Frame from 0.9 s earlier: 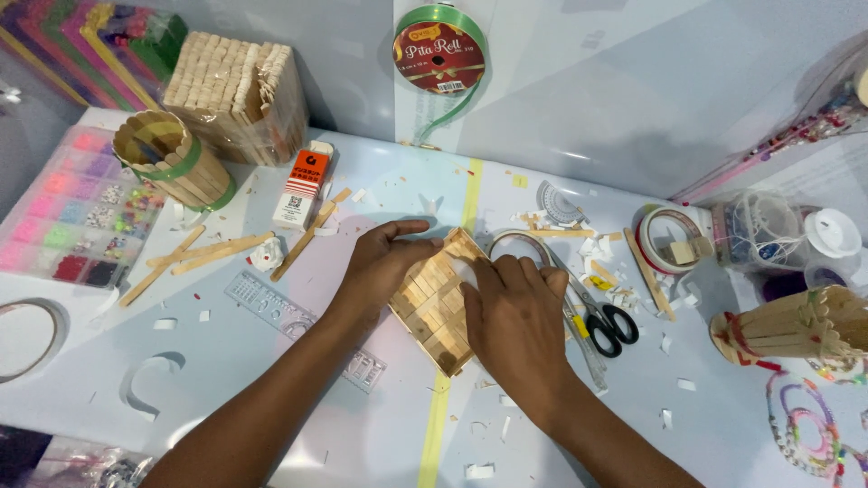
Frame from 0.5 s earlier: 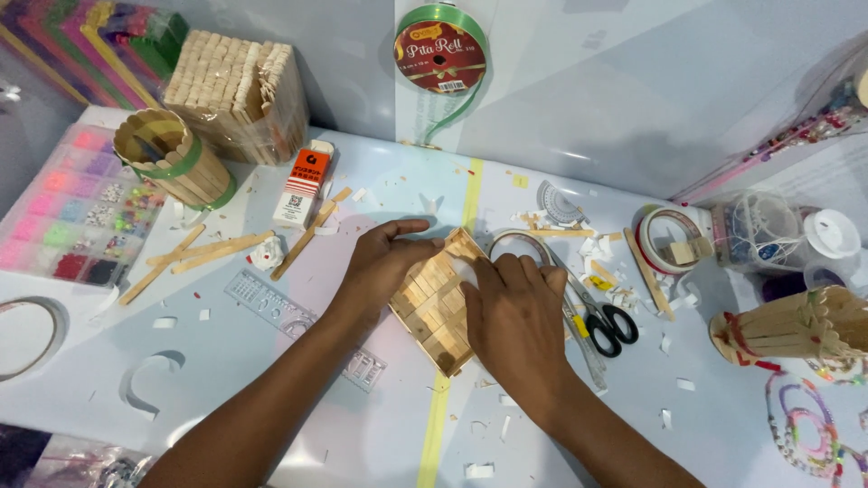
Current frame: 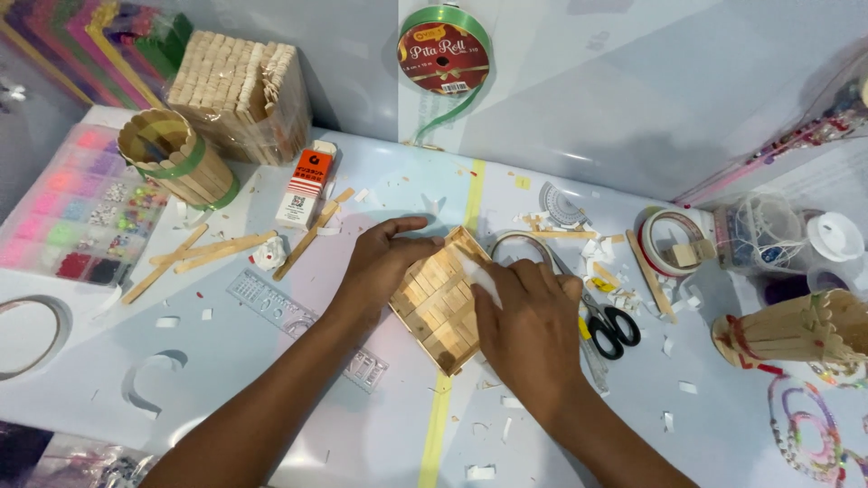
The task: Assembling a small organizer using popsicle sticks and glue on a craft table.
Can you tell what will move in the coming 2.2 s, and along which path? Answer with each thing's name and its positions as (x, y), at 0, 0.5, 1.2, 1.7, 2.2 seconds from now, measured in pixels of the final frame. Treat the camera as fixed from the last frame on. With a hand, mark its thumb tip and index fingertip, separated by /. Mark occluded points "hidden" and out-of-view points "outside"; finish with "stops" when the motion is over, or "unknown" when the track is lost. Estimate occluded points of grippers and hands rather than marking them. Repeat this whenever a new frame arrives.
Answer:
small white glue bottle: (481, 278) (541, 266) (558, 257) stops
left hand: (443, 244)/(429, 221) (442, 245)/(414, 214) (448, 245)/(413, 201) stops
right hand: (476, 285)/(489, 272) (540, 276)/(534, 255) (560, 261)/(556, 242) stops

